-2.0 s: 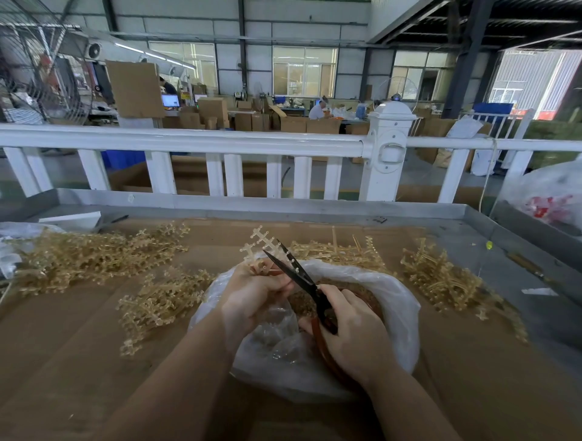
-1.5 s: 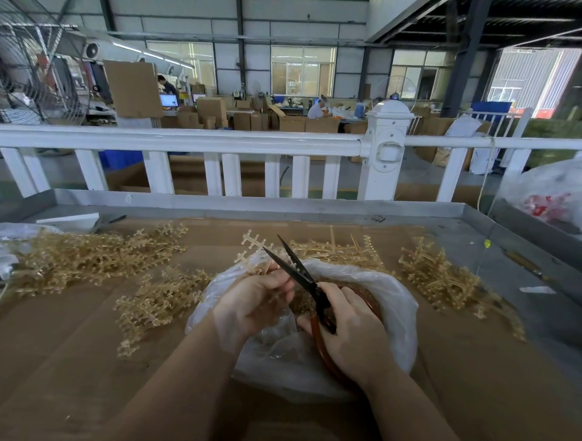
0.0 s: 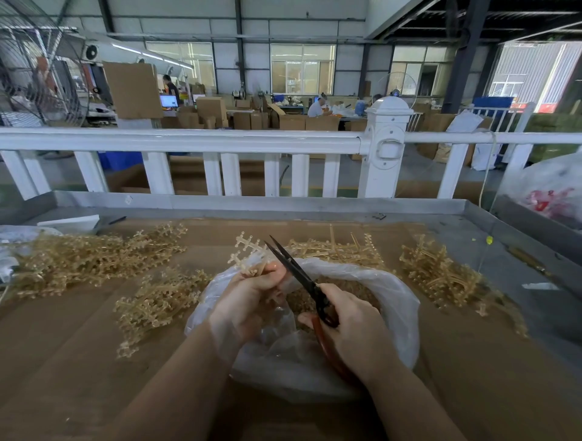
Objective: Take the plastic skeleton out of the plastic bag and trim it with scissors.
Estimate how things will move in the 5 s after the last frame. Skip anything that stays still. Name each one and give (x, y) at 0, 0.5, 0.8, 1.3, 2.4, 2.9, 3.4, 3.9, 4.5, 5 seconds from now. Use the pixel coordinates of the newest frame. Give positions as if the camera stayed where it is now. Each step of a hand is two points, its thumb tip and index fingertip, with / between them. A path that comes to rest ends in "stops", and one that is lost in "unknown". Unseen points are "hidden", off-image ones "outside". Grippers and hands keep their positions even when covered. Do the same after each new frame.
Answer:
gold plastic branch skeleton: (253, 256) (250, 259) (255, 263) (264, 275) (271, 285) (273, 285) (272, 291) (277, 295) stops
left hand: (288, 277)/(283, 272) (279, 267)/(284, 269) (281, 271)/(285, 272) (283, 279)/(289, 278) (290, 286)/(293, 279) (279, 274)/(282, 276) (276, 280)/(284, 277) (288, 282)/(295, 283) (286, 288)/(294, 287) (294, 287)/(302, 285)

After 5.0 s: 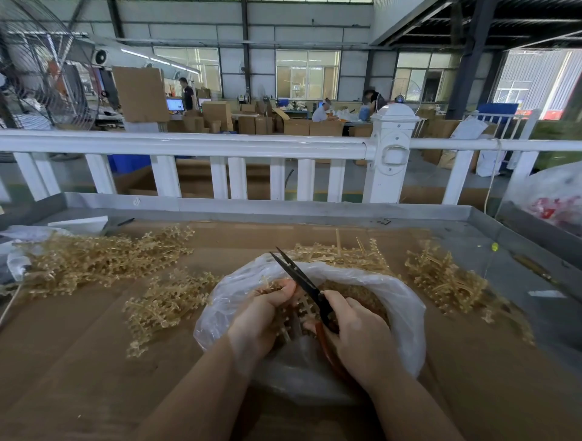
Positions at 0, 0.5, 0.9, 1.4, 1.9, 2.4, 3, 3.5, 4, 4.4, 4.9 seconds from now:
gold plastic branch skeleton: (286, 298) (287, 298) (280, 291) (290, 290) (282, 283) (260, 258) (267, 268) stops
left hand: (301, 290)/(309, 288) (298, 281)/(302, 284) (297, 288)/(289, 279) (290, 298)/(281, 282) (296, 289)/(295, 284) (277, 277)/(278, 269) (286, 288)/(288, 281) stops

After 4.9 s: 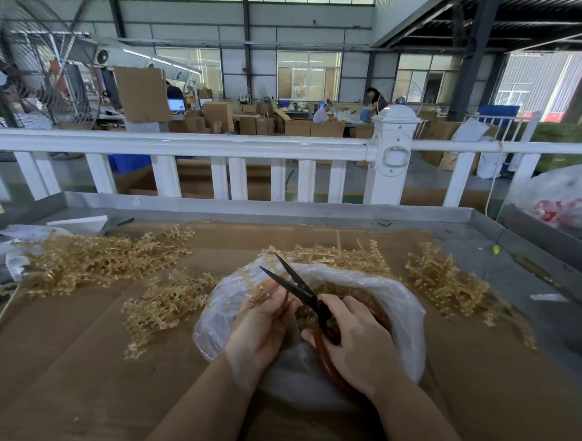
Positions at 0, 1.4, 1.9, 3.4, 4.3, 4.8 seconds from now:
gold plastic branch skeleton: (269, 272) (271, 275) (274, 281) (286, 286) stops
left hand: (286, 293)/(286, 283) (287, 292)/(290, 281) (290, 295)/(292, 280) (290, 291)/(294, 290) (287, 286)/(297, 282) (290, 291)/(299, 285)

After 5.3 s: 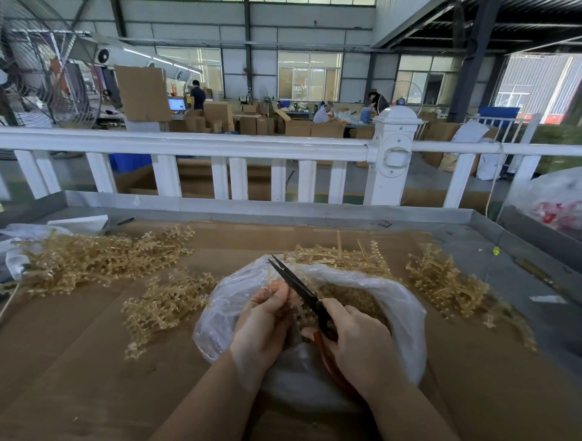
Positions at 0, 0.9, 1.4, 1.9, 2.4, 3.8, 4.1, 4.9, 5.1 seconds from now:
gold plastic branch skeleton: (288, 287) (293, 287) (290, 285) (285, 266) (285, 263) (297, 268) stops
left hand: (291, 289)/(294, 289) (290, 288)/(295, 282) (289, 294)/(282, 284) (294, 300)/(284, 269) (287, 296)/(277, 263) (284, 299)/(285, 269) (285, 301)/(288, 276) (293, 303)/(286, 267) (297, 303)/(292, 266)
right hand: (300, 324)/(311, 291) (308, 328)/(320, 299) (313, 325)/(326, 295) (306, 326)/(320, 295) (302, 334)/(315, 296) (302, 333)/(312, 295) (298, 333)/(311, 295) (304, 333)/(318, 304) (305, 329)/(317, 303)

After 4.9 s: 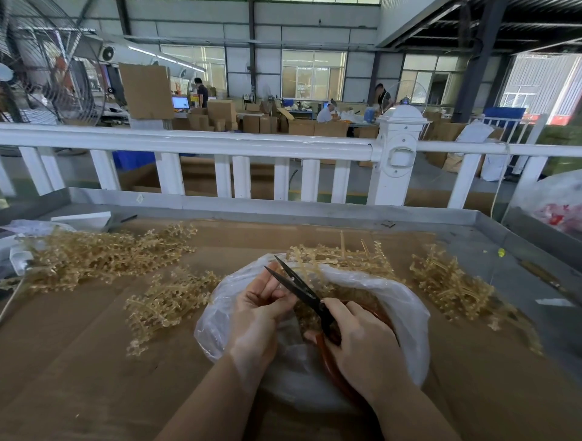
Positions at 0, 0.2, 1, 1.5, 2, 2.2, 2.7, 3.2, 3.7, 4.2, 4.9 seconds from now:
gold plastic branch skeleton: (301, 271) (302, 271) (299, 273) (297, 276) (297, 277) (298, 278) (299, 278) (296, 288) (299, 283) stops
left hand: (296, 303)/(289, 266) (300, 302)/(295, 265) (300, 300)/(289, 264) (284, 290)/(279, 270) (285, 293)/(281, 276) (285, 292)/(281, 276) (286, 294)/(280, 272) (289, 288)/(285, 274) (278, 284)/(280, 284) (280, 288)/(287, 281) (293, 291)/(299, 287)

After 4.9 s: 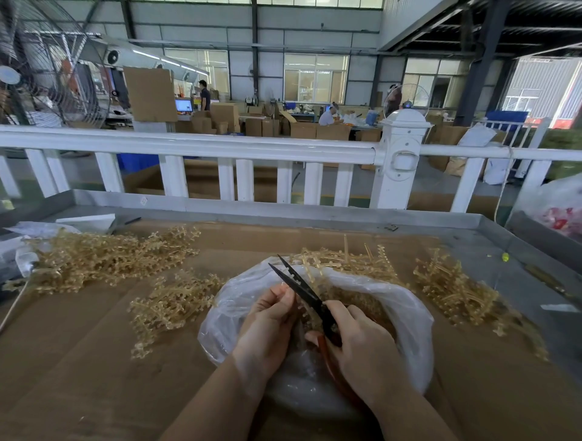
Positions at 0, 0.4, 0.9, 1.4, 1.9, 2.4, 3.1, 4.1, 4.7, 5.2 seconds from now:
black scissors with red handles: (323, 312) (323, 312) (324, 310) (338, 290) (358, 265) (362, 274) (342, 298) (330, 310) stops
gold plastic branch skeleton: (306, 287) (306, 287) (308, 286) (309, 282) (322, 265) (322, 277) (293, 281) (261, 276) (269, 275) (267, 279)
left hand: (297, 294)/(303, 291) (297, 294)/(300, 293) (298, 295)/(300, 292) (300, 287)/(300, 284) (305, 260)/(315, 263) (319, 279)/(322, 280) (314, 289)/(306, 289) (282, 283)/(269, 280) (290, 290)/(282, 281) (291, 291)/(275, 286)
right hand: (304, 331)/(319, 307) (305, 326)/(316, 296) (304, 323)/(317, 295) (320, 305)/(328, 279) (338, 271)/(336, 255) (341, 294)/(343, 274) (327, 306)/(337, 284) (314, 325)/(322, 295) (312, 326)/(319, 298) (310, 325)/(318, 299)

